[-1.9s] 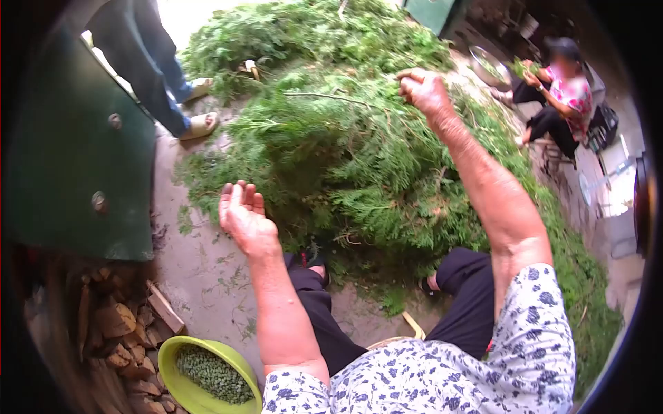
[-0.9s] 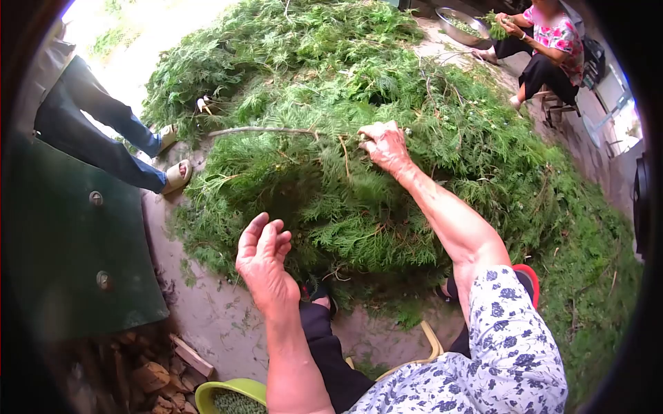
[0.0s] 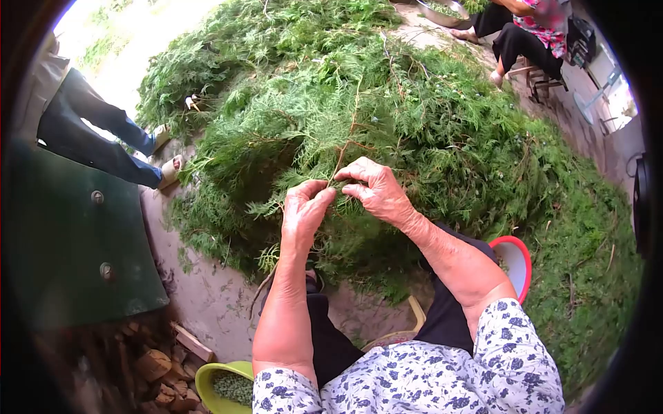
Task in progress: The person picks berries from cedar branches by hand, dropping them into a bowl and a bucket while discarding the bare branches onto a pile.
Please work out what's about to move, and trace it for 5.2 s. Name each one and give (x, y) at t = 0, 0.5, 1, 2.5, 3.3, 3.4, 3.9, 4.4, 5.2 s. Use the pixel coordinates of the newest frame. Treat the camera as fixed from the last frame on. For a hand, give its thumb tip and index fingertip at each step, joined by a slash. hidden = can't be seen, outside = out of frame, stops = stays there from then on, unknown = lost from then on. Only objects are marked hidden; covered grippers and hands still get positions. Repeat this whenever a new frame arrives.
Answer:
long cedar branch with a bare woody stem: (337, 171) (335, 161) (330, 154) (256, 173) (245, 201) (241, 203) (290, 177) (138, 66) hidden
left hand: (333, 193)/(331, 188) (330, 182)/(329, 184) (321, 176)/(318, 182) (275, 166)/(289, 179) (248, 178)/(260, 189) (242, 180)/(255, 191) (267, 197)/(267, 184) (201, 215)/(205, 212) (241, 185)/(246, 181)
right hand: (344, 191)/(339, 176) (369, 155)/(366, 141) (407, 126)/(403, 119) (464, 143)/(458, 140) (418, 242)/(420, 218) (396, 251)/(395, 230) (414, 274)/(412, 276) (238, 51)/(254, 40) (354, 124)/(355, 129)

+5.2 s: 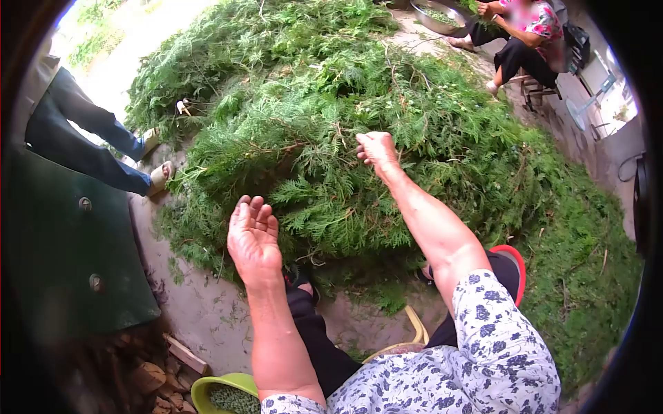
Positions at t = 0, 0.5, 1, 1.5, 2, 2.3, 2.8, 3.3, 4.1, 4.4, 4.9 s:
small cedar sprig: (347, 140) (324, 128) (344, 198) (345, 178) (351, 183) (340, 178) (353, 180) (360, 186) (350, 184) (354, 191) (359, 203)
handful of green cedar berries: hidden hidden hidden (361, 181) (365, 188) (388, 196) hidden hidden hidden hidden hidden
left hand: (241, 204)/(245, 199) (288, 192)/(286, 183) (348, 200)/(326, 170) (354, 192)/(342, 181) (359, 196)/(344, 178) (350, 193)/(344, 184) (361, 197)/(360, 194) (372, 199)/(370, 198) (364, 192)/(364, 194) (369, 203)/(370, 210) (386, 214)/(383, 216)
right hand: (357, 137)/(358, 142) (351, 155)/(351, 153) (364, 208)/(360, 199) (379, 179)/(376, 167) (375, 197)/(370, 184) (388, 193)/(381, 188) (376, 195)/(370, 181) (373, 202)/(373, 194) (380, 197)/(373, 193) (372, 215)/(363, 197) (376, 214)/(366, 201)

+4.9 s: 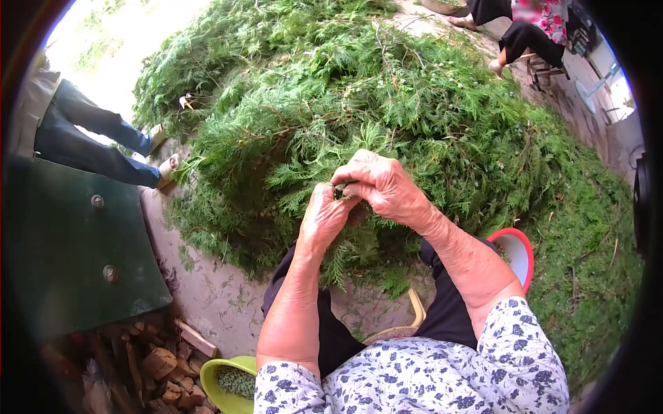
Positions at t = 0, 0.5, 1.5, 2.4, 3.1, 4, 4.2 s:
small cedar sprig: (337, 181) (332, 171) (325, 176) (333, 171) (286, 143) (314, 169) (321, 173)
handful of green cedar berries: hidden hidden hidden (369, 162) (400, 165) hidden hidden
left hand: (363, 191)/(362, 193) (343, 174)/(346, 172) (324, 168)/(317, 159) (345, 178)/(314, 149) (306, 174)/(288, 158) (310, 175)/(307, 168) (322, 180)/(311, 167)
right hand: (349, 190)/(338, 178) (359, 160)/(350, 158) (352, 193)/(347, 182) (370, 161)/(364, 154) (397, 147)/(392, 148) (519, 256)/(523, 245) (519, 218)/(518, 209)

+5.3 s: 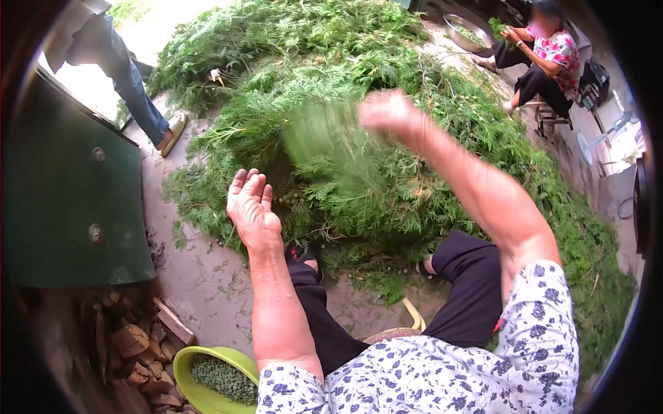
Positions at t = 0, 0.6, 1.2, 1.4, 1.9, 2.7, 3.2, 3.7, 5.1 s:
bunch of leafy cedar sprigs: hidden hidden hidden (399, 158) (444, 169) (445, 164) stops
left hand: (253, 174)/(242, 170) (250, 172)/(246, 166) (303, 160)/(298, 152) (306, 157)/(301, 150) (317, 158)/(313, 149) (432, 183)/(430, 163) (418, 175)/(424, 159) (425, 173)/(427, 159) (398, 153)/(399, 147)
right hand: (360, 120)/(364, 124) (421, 171)/(429, 167) (376, 175)/(394, 155) (402, 169)/(406, 161) (450, 155)/(452, 148) (440, 156)/(431, 147) (443, 148)/(426, 142) (447, 156)/(426, 146) (448, 152)/(425, 144)

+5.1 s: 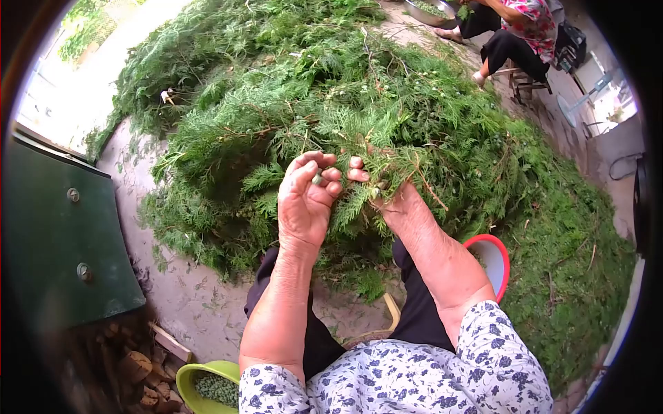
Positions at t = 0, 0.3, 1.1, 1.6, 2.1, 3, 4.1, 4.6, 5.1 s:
handful of green cedar berries: (317, 180) hidden hidden (344, 195) hidden hidden hidden (305, 184) (298, 185)
left hand: (313, 164)/(316, 155) (373, 195)/(367, 180) (374, 188)/(368, 176) (345, 177)/(353, 172) (318, 164)/(323, 160) (310, 160)/(317, 159) (356, 176)/(359, 186) (296, 164)/(301, 164) (293, 162)/(296, 162)
right hand: (388, 145)/(358, 142) (380, 149)/(364, 154) (386, 158)/(370, 157) (382, 166)/(362, 159) (381, 161)/(372, 135) (380, 143)/(349, 141) (356, 174)/(347, 150) (396, 136)/(368, 127) (372, 163)/(349, 153)

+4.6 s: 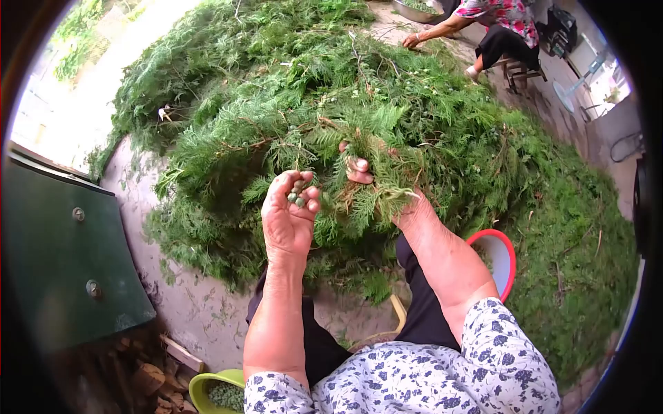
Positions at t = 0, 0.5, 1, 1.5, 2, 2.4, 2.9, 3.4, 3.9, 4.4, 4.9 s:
bunch of leafy cedar sprigs: (378, 166) (374, 160) (399, 169) (401, 164) (390, 169) (374, 169) (363, 179) (364, 174) (362, 177) (367, 178) (368, 177)
handful of green cedar berries: (297, 195) (291, 196) (295, 207) hidden hidden hidden hidden hidden hidden (311, 203) (313, 207)
left hand: (287, 176)/(292, 175) (284, 174)/(287, 174) (291, 178)/(296, 180) (344, 196)/(343, 190) (327, 183)/(324, 185) (308, 178)/(305, 180) (311, 175)/(311, 179) (320, 180)/(317, 189) (319, 179)/(321, 195) (308, 179)/(314, 183) (339, 186)/(331, 183)
right hand: (383, 141)/(354, 134) (360, 170)/(338, 161) (390, 126)/(378, 136) (424, 109)/(404, 119) (385, 127)/(364, 129) (341, 172)/(342, 149) (337, 187)/(328, 171) (336, 187)/(333, 165) (329, 190)/(323, 169) (359, 162)/(327, 165) (341, 165)/(337, 160)

